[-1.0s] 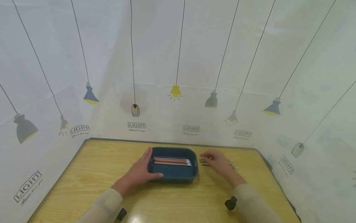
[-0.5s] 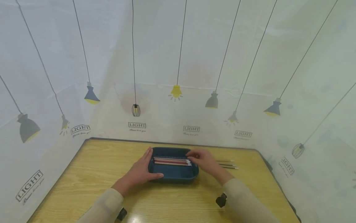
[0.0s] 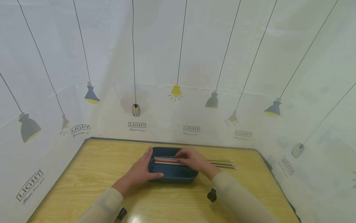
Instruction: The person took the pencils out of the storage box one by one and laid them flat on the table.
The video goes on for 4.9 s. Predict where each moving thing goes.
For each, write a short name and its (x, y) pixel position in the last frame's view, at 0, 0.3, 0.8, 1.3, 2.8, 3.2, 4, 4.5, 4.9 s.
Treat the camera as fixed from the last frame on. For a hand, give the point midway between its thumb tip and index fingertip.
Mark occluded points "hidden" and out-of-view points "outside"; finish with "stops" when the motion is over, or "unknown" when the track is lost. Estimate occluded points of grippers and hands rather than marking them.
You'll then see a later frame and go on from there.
right hand: (177, 157) (173, 158) (170, 161) (170, 163) (170, 163) (169, 161) (173, 155) (175, 162) (171, 163)

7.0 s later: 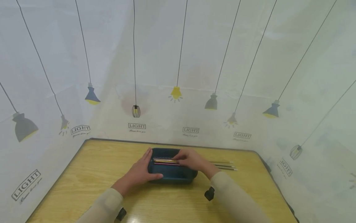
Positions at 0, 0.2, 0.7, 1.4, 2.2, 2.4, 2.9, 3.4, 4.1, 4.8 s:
yellow pencil: (173, 161) (176, 161) (189, 160) (209, 162) (218, 165) (219, 167) stops
right hand: (175, 159) (180, 158) (192, 158) (207, 159) (217, 164) (218, 165) (218, 166) (217, 166) (217, 165) (195, 156)

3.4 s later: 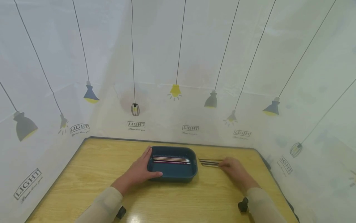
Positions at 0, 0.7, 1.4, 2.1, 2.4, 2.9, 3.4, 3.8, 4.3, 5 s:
right hand: (217, 164) (217, 163) (194, 154) (171, 158) (169, 160) (169, 161) (169, 161) (169, 161) (170, 161) (169, 157)

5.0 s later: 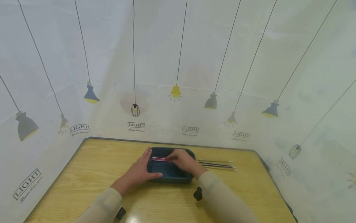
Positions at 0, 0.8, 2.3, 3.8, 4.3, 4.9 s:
red pencil: (171, 160) (182, 157) (213, 160) (220, 167) (220, 170) (220, 170)
right hand: (168, 158) (180, 155) (209, 158) (216, 166) stops

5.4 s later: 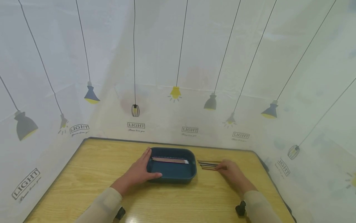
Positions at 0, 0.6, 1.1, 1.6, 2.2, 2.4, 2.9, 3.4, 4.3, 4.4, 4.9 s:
right hand: (215, 167) (207, 158) (188, 154) (176, 157) (169, 159) (169, 159) (170, 161) (170, 161) (169, 163) (169, 162) (169, 160)

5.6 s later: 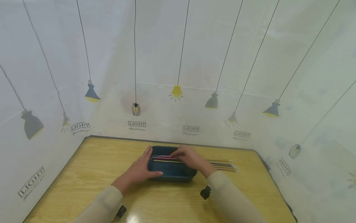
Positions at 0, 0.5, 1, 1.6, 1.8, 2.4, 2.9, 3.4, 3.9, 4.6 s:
red pencil: (175, 157) (185, 155) (197, 156) (214, 161) (218, 162) (223, 167) (223, 171) stops
right hand: (174, 155) (181, 154) (193, 155) (207, 158) (212, 160) (217, 165) stops

